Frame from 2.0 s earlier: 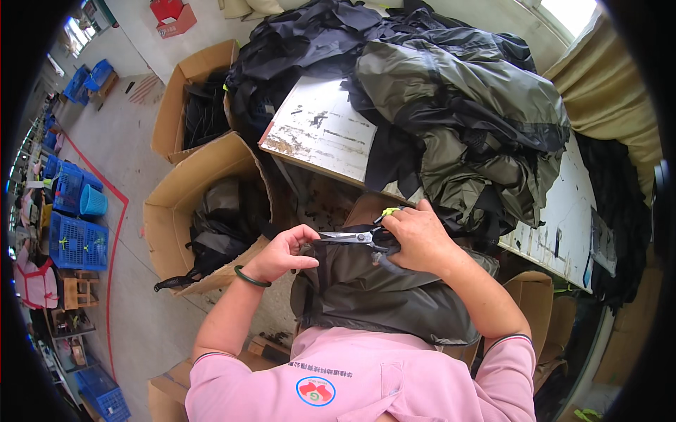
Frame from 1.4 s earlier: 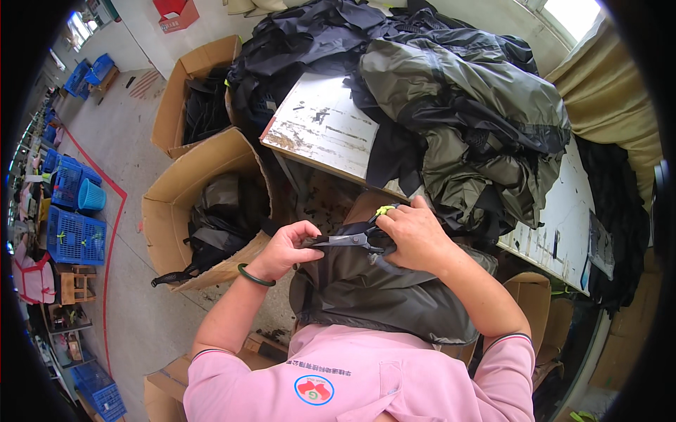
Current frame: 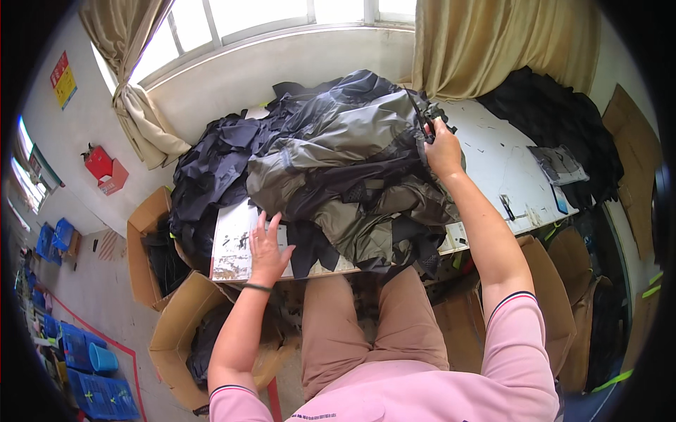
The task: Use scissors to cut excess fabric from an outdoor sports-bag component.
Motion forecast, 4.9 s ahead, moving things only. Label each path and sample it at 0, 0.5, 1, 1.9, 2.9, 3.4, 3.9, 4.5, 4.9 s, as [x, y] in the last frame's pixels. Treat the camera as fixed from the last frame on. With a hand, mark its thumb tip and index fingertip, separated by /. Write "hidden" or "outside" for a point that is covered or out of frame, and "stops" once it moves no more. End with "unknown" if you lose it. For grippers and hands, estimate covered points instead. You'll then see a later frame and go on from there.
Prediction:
large scissors with wrapped handles: [424, 122] [598, 71] hidden [440, 276] [470, 279] [458, 289] [413, 297] [398, 301] [396, 302]
olive and black fabric bag piece: [343, 142] [451, 131] [606, 288] [346, 332] [367, 340] [364, 344] stops
left hand: [290, 247]/[279, 217] [323, 220]/[303, 174] [471, 384]/[491, 331] [234, 338]/[233, 336] [315, 316]/[314, 309] [311, 332]/[312, 325] [304, 330]/[305, 320] [310, 329]/[306, 326] [312, 327]/[307, 323]
right hand: [424, 141]/[430, 130] [565, 63]/[571, 59] unknown

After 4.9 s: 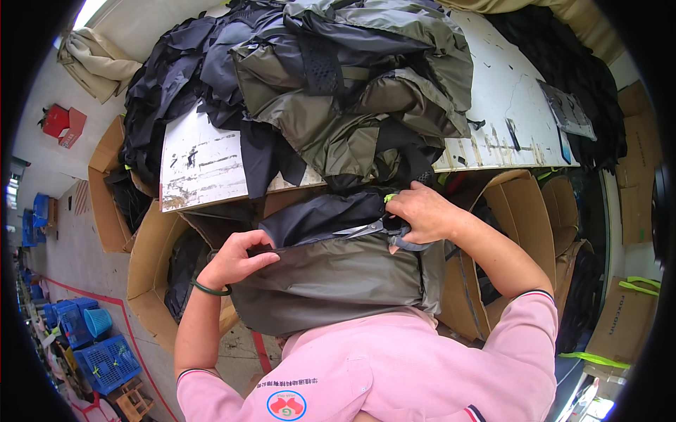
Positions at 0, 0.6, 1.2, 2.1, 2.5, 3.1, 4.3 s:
large scissors with wrapped handles: [379, 226] [389, 224] [380, 232] [375, 236] [367, 240] [363, 242] [358, 243]
left hand: [276, 258]/[271, 252] [325, 259]/[335, 247] [321, 265]/[337, 251] [321, 266]/[337, 252] [321, 268]/[337, 253] [322, 268]/[338, 254] [318, 273]/[331, 254]
right hand: [396, 252]/[400, 218] [403, 251]/[410, 222] [398, 257]/[402, 224] [393, 259]/[403, 228] [386, 263]/[397, 232] [382, 267]/[393, 235] [378, 260]/[388, 238]

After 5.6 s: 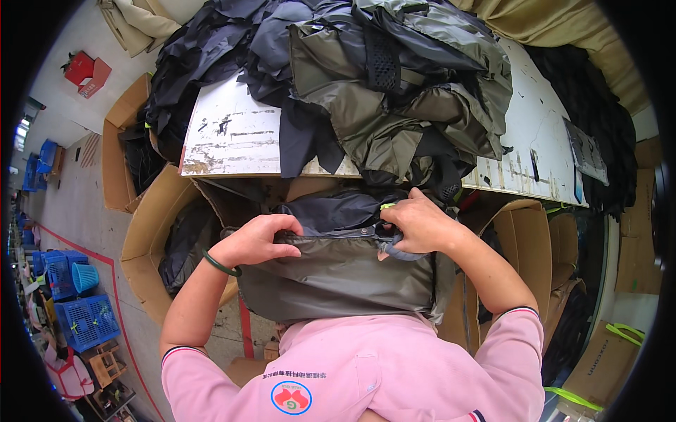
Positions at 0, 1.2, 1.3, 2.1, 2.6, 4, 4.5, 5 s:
large scissors with wrapped handles: [369, 232] [338, 236] [338, 236] [320, 232] [367, 239] hidden [446, 310] [491, 294]
olive and black fabric bag piece: [342, 272] [335, 273] [334, 273] [330, 276] [324, 269] [373, 111] [381, 267] [406, 272]
left hand: [299, 256]/[298, 237] [286, 256]/[278, 244] [286, 256]/[278, 244] [287, 256]/[283, 221] [243, 238]/[245, 225] [61, 233]/[60, 195] [373, 232]/[375, 210] [447, 240]/[457, 227]
right hand: [384, 262]/[397, 230] [355, 265]/[368, 235] [354, 266]/[367, 235] [338, 262]/[350, 230] [362, 246]/[376, 232] unknown

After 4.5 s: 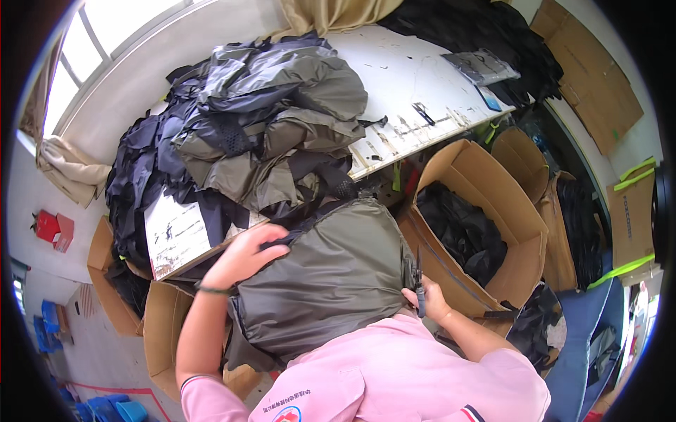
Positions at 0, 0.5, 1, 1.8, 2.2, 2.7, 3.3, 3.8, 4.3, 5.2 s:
large scissors with wrapped handles: [418, 285] [445, 246] [412, 227] [411, 230] [409, 228] [396, 208] [373, 226] [363, 227] [360, 231] [355, 238]
olive and black fabric bag piece: [322, 280] [343, 273] [342, 279] [341, 284] [342, 285] [339, 278] [330, 288] [324, 287] stops
left hand: [286, 254]/[283, 238] [362, 228]/[370, 213] [363, 248]/[374, 232] [365, 253]/[377, 237] [367, 252]/[381, 236] [341, 249]/[340, 230] [331, 256]/[327, 252] [323, 246]/[320, 250] stops
right hand: [405, 291]/[413, 286] [430, 267]/[446, 248] [429, 251]/[435, 225] [430, 246]/[439, 225] [430, 234]/[438, 219] [395, 230]/[397, 220] [404, 224]/[395, 210] [391, 226]/[389, 211] [389, 232]/[387, 214] [386, 238]/[380, 224]

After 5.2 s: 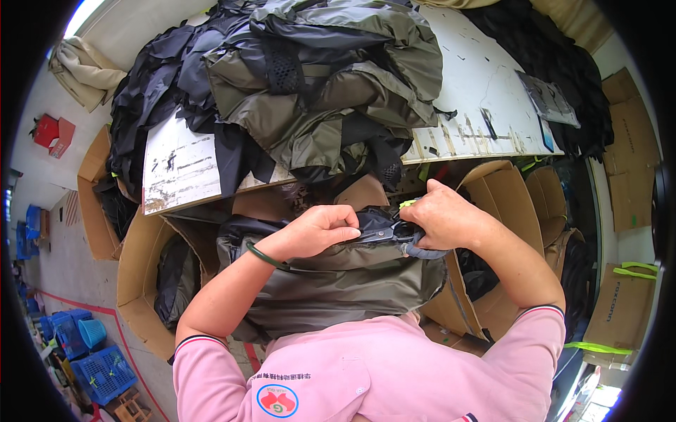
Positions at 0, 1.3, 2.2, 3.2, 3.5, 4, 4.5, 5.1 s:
large scissors with wrapped handles: [390, 232] [443, 222] [274, 237] [279, 217] [294, 173] [229, 240] [232, 248] [350, 77]
olive and black fabric bag piece: [338, 280] [335, 261] [322, 273] [331, 270] [303, 262] [305, 265] [304, 270] [194, 269]
left hand: [357, 233]/[352, 235] [243, 232]/[239, 229] [218, 249]/[220, 247] [227, 272]/[219, 242] [177, 280]/[161, 255] [200, 281]/[183, 248] [199, 280]/[185, 251] [71, 331]/[59, 320]
right hand: [422, 243]/[422, 228] [442, 227]/[445, 212] [302, 254]/[303, 227] [304, 230]/[303, 215] [298, 209]/[316, 177] [255, 254]/[247, 218] [258, 260]/[257, 234] [331, 91]/[356, 76]

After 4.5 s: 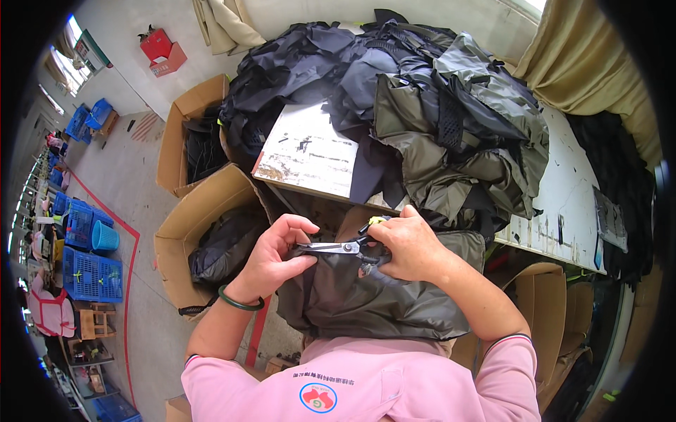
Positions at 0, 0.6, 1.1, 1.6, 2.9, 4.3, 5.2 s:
large scissors with wrapped handles: [351, 248] [497, 159] [547, 92] hidden [478, 280] [499, 284] [501, 298]
olive and black fabric bag piece: [375, 293] [262, 246] [214, 240] stops
olive and black fabric bag piece: [489, 93] [489, 93] [492, 80] [595, 171] [393, 291] [418, 296] [420, 305]
left hand: [314, 261]/[314, 230] [109, 229]/[100, 211] [251, 199]/[248, 172] [497, 104]/[504, 68] [269, 278]/[273, 260] [458, 286]/[463, 273] [467, 291]/[465, 287]
right hand: [369, 268]/[381, 246] [481, 162]/[500, 160] [538, 109]/[546, 104] unknown

